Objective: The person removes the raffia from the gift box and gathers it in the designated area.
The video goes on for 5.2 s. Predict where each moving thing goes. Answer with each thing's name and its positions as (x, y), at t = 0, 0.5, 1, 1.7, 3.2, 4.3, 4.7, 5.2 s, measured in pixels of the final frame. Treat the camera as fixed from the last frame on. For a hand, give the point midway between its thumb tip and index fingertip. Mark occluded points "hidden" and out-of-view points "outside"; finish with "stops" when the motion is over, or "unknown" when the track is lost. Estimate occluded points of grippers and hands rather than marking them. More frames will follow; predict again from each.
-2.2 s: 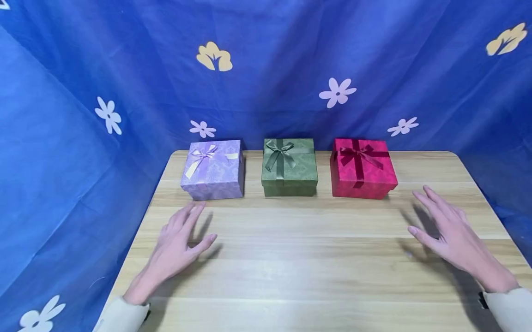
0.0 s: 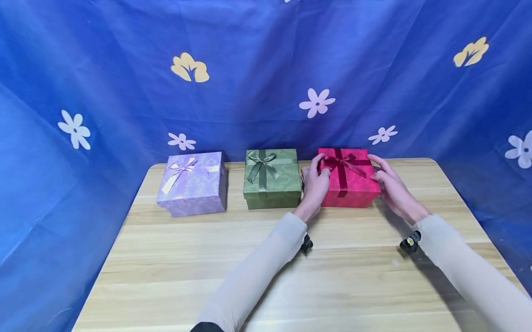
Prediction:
red gift box lid with bow: (348, 172) (349, 171) (352, 168) (361, 162) (389, 181) (361, 217) (357, 224) (354, 228)
left hand: (312, 161) (310, 159) (311, 157) (324, 162) (331, 168) (321, 215) (319, 223) (318, 227)
right hand: (358, 166) (356, 164) (360, 160) (373, 167) (401, 175) (384, 221) (377, 227) (372, 230)

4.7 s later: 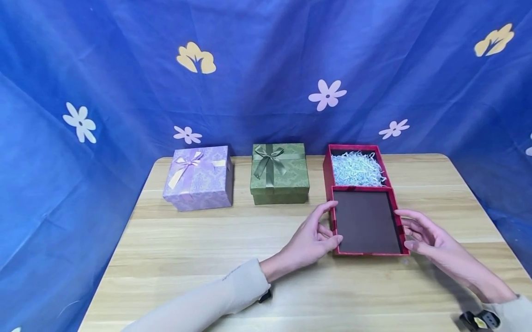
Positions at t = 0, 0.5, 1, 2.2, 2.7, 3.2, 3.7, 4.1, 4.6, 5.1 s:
red gift box lid with bow: (367, 222) (364, 226) (360, 230) stops
light blue raffia bunch: (357, 170) (357, 170) (357, 170) (357, 170) (357, 170) (349, 170) (347, 172) (350, 170) (356, 169) (376, 153)
left hand: (328, 220) (326, 224) (323, 228) (328, 184) (330, 175) stops
right hand: (387, 225) (382, 228) (377, 228) (361, 167) (332, 169) (324, 174) (324, 175) (327, 174) (334, 166) (361, 141)

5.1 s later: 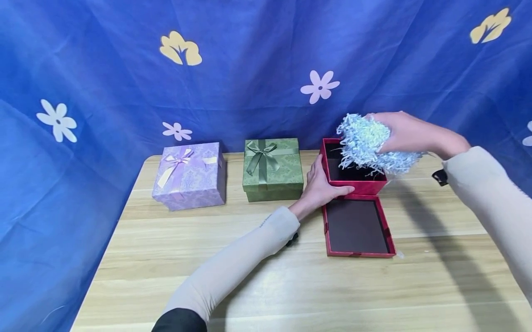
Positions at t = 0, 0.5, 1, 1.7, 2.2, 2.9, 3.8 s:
light blue raffia bunch: (371, 145) (413, 124) (418, 128) (401, 150) (401, 156) (405, 159) (405, 159)
right hand: (356, 134) (401, 111) (405, 117) (390, 144) (388, 149) (397, 143) (384, 147)

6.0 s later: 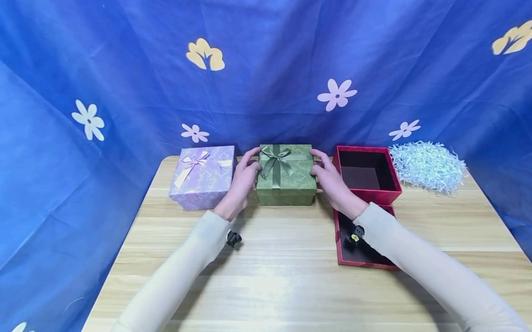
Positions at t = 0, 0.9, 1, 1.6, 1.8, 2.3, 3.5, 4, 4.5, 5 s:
green gift box lid with bow: (286, 168) (287, 162) (287, 161) (288, 157) (287, 156) (286, 158) (292, 191) (292, 210) (291, 223) (287, 227)
left hand: (246, 156) (247, 154) (247, 153) (245, 152) (245, 155) (242, 157) (236, 177) (241, 210) (244, 228) (243, 230)
right hand: (297, 161) (299, 156) (299, 155) (307, 153) (304, 157) (303, 158) (317, 182) (315, 207) (310, 229) (303, 236)

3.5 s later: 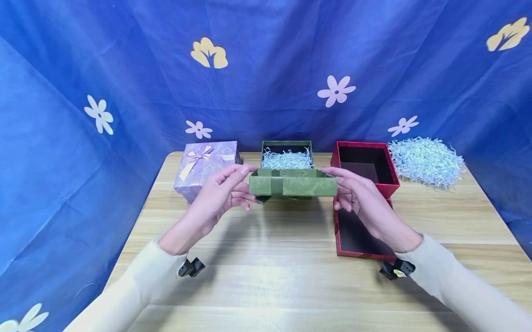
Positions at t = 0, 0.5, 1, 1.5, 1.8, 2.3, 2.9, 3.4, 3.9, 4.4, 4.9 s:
green gift box lid with bow: (293, 184) (292, 202) (291, 216) (287, 220) (287, 223) stops
light blue raffia bunch: (287, 160) (287, 160) (287, 160) (287, 160) (287, 160) (287, 160) (287, 160) (287, 160) (287, 160) (287, 160) (276, 165)
left hand: (238, 170) (244, 202) (246, 219) (245, 222) (247, 226) (247, 226) (243, 213) (249, 191) (257, 178) (259, 174) (259, 172)
right hand: (316, 175) (314, 200) (310, 221) (303, 228) (298, 230) (296, 226) (297, 215) (293, 178) (266, 163) (260, 164) (256, 170)

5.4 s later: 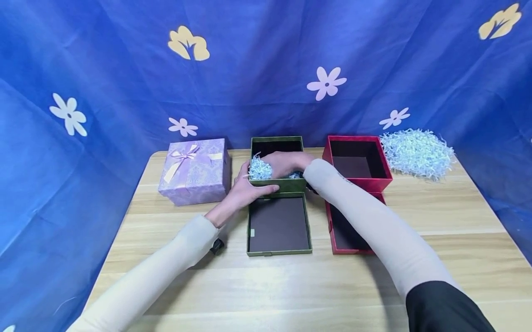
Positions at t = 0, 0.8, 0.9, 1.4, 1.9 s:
light blue raffia bunch: (262, 169) (269, 159) (271, 156) (293, 145) (332, 140)
right hand: (244, 177) (254, 161) (255, 156) (274, 139) (310, 132)

